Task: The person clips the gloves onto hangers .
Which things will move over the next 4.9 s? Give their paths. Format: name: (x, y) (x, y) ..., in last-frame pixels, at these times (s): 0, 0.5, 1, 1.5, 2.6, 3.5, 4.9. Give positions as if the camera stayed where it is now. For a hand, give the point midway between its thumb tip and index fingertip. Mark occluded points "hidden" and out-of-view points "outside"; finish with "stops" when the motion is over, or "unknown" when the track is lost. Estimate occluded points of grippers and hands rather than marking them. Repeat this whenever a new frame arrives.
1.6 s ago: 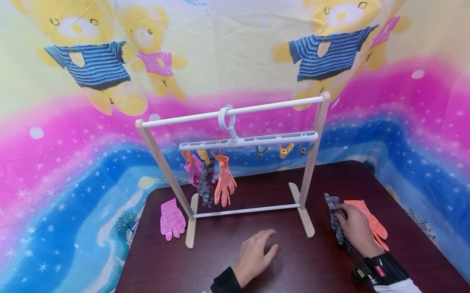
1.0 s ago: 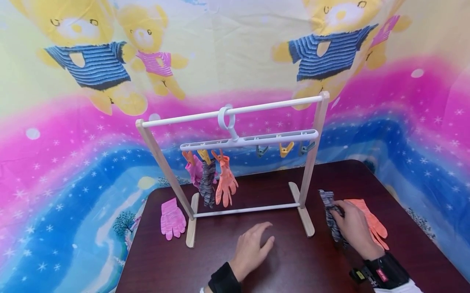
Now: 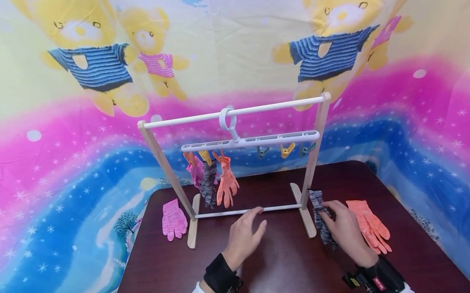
grey striped knit glove: (321, 216) (310, 216) (302, 213) (294, 209) (279, 198) (274, 191) (272, 188)
left hand: (267, 215) (264, 206) (262, 200) (261, 194) (258, 175) (259, 164) (268, 152)
right hand: (323, 210) (313, 211) (304, 208) (296, 203) (280, 190) (276, 184) (274, 181)

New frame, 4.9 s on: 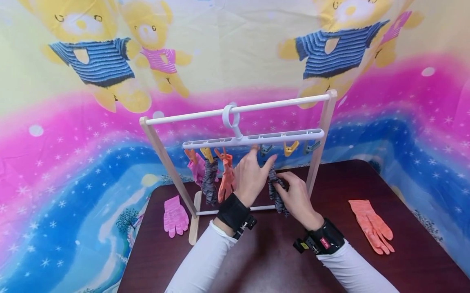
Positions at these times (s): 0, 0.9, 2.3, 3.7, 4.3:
grey striped knit glove: (275, 187) (274, 185) (272, 179) (270, 174) (271, 173)
right hand: (276, 180) (277, 181) (275, 176) (274, 169) (274, 168)

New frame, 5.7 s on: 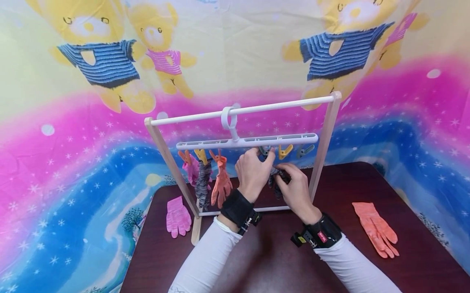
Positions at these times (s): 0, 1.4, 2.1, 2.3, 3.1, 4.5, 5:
grey striped knit glove: (273, 175) (269, 180) (259, 175) stops
left hand: (271, 157) (266, 152) (263, 162) (262, 167) (260, 181) (261, 205) (261, 211)
right hand: (277, 170) (276, 173) (277, 181) (277, 186) (276, 197) (278, 217) (279, 222)

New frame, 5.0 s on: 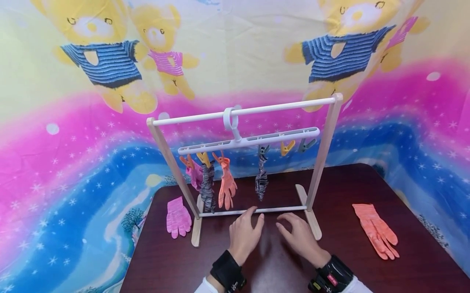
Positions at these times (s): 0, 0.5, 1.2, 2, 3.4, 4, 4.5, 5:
left hand: (262, 211) (262, 215) (262, 221) (257, 224) (235, 228) (219, 228) (206, 224) (196, 219)
right hand: (280, 223) (282, 225) (283, 230) (279, 231) (264, 236) (258, 238) (249, 242) (243, 244)

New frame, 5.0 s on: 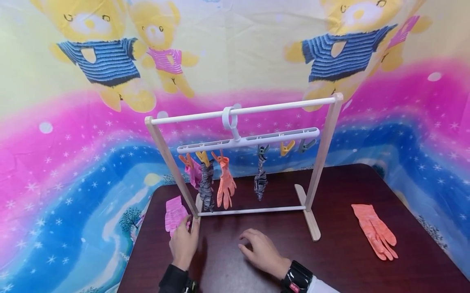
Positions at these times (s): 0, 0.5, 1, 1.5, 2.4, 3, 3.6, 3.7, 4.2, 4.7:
left hand: (195, 219) (188, 214) (188, 212) (186, 213) (183, 220) (184, 230) (182, 223) (181, 222) (178, 221) (177, 222)
right hand: (241, 244) (237, 245) (236, 245) (235, 245) (234, 245) (234, 246) (236, 245) (237, 244) (237, 241) (232, 233)

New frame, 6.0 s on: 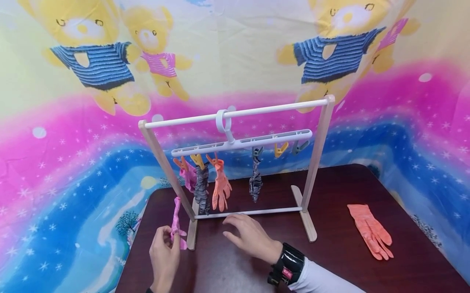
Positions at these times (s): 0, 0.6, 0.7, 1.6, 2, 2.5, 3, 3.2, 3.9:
pink knit glove: (176, 224) (181, 221) (182, 221) (197, 219) (206, 219) (216, 219) (226, 218) (230, 218) (244, 214)
left hand: (175, 234) (180, 231) (181, 230) (195, 230) (205, 231) (216, 231) (226, 229) (230, 230) (244, 227)
right hand: (225, 229) (230, 227) (230, 226) (235, 224) (239, 225) (244, 222) (249, 220) (252, 219) (262, 212)

